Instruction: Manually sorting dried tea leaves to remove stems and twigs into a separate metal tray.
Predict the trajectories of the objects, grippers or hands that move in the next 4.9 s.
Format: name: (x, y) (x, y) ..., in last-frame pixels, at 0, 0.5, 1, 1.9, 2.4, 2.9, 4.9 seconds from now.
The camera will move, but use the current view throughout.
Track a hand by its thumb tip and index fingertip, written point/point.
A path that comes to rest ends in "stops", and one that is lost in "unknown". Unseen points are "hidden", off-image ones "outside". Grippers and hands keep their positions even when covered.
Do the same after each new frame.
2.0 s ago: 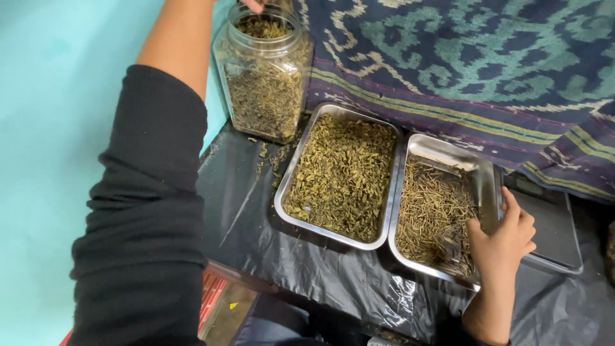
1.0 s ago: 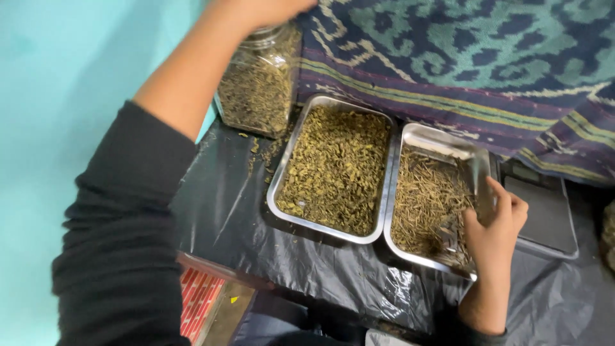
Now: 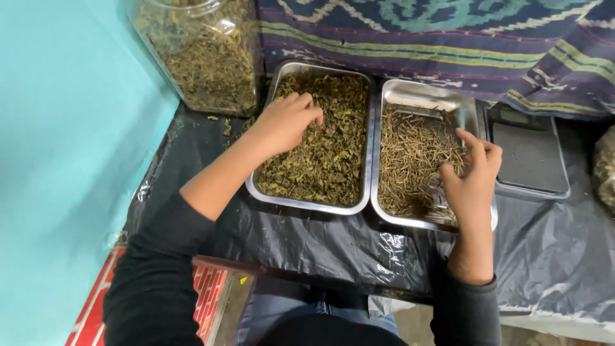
thin tea stem: hidden hidden hidden (342, 148) (342, 160) hidden hidden
left hand: (292, 127)/(318, 125) (329, 174)/(358, 156) (340, 156)/(349, 155) (342, 132)/(354, 128) (340, 124)/(350, 121) (335, 123)/(348, 119) unknown
right hand: (450, 167)/(457, 132) (439, 170)/(448, 136) (438, 168)/(449, 136) (342, 154)/(344, 143) (341, 162)/(341, 160) (430, 143)/(459, 138) (445, 149)/(457, 143)

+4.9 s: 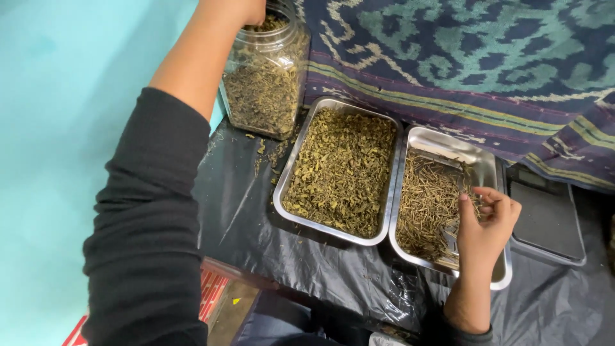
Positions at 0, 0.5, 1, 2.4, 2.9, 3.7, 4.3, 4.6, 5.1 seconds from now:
right hand: (463, 196)/(475, 192) (463, 195)/(471, 190) (461, 197)/(468, 192) (441, 199)/(445, 195) (433, 199)/(436, 194) (425, 200)/(428, 194) (390, 196)/(392, 191) (381, 187)/(388, 186) (377, 186)/(383, 188)

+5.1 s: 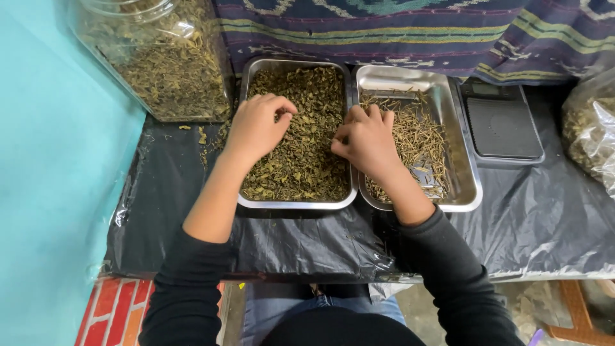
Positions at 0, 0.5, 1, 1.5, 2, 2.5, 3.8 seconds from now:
thin tea stem: (332, 142) (330, 145) (332, 146) (395, 127) hidden hidden hidden
left hand: (290, 115)/(296, 114) (299, 149)/(303, 145) (298, 138)/(295, 141) (295, 154)/(303, 148) (290, 132)/(298, 127) (289, 126)/(300, 121) (320, 156)/(320, 158)
right hand: (334, 143)/(341, 142) (333, 149)/(341, 149) (338, 151)/(343, 146) (397, 129)/(395, 131) (413, 121)/(413, 103) (403, 119)/(404, 103) (381, 129)/(379, 123)

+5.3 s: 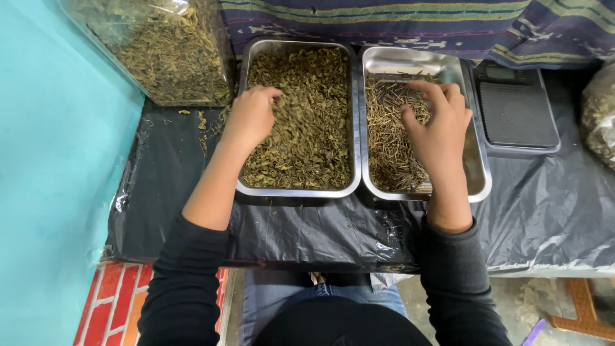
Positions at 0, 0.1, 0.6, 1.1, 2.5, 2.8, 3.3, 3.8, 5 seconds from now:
left hand: (268, 108)/(281, 98) (281, 114)/(300, 106) (316, 160)/(326, 145) (310, 144)/(320, 136) (315, 139)/(317, 139) (325, 139)/(330, 127) (303, 127)/(309, 126) (315, 131)/(311, 133) (274, 103)/(292, 92)
right hand: (406, 109)/(410, 87) (404, 111)/(409, 87) (401, 112)/(406, 91) (398, 113)/(402, 92) (364, 125)/(364, 118) (331, 144)/(336, 145) (421, 102)/(434, 101) (393, 111)/(402, 110) (429, 99)/(430, 98)

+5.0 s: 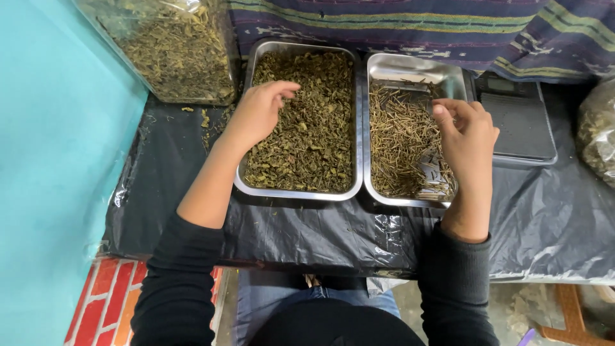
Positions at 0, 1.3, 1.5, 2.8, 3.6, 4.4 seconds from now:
left hand: (281, 104)/(300, 94) (308, 160)/(313, 155) (313, 160)/(313, 157) (298, 99)/(302, 92) (310, 165)/(328, 143) (309, 147)/(318, 148)
right hand: (435, 107)/(435, 106) (420, 113)/(425, 109) (418, 114)/(423, 110) (417, 116)/(423, 115) (411, 121)/(417, 110) (407, 120)/(411, 113)

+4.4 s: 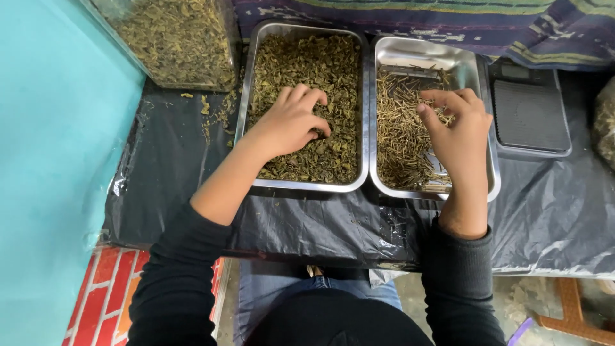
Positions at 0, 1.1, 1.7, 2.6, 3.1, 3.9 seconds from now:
left hand: (313, 135)/(322, 137) (293, 143)/(279, 142) (312, 136)/(306, 142) (325, 152)/(328, 134) (303, 110)/(318, 99) (318, 115)/(314, 119)
right hand: (417, 108)/(421, 100) (354, 134)/(355, 123) (343, 139)/(344, 125) (443, 101)/(452, 78) (445, 98)/(452, 80) (426, 101)/(429, 84)

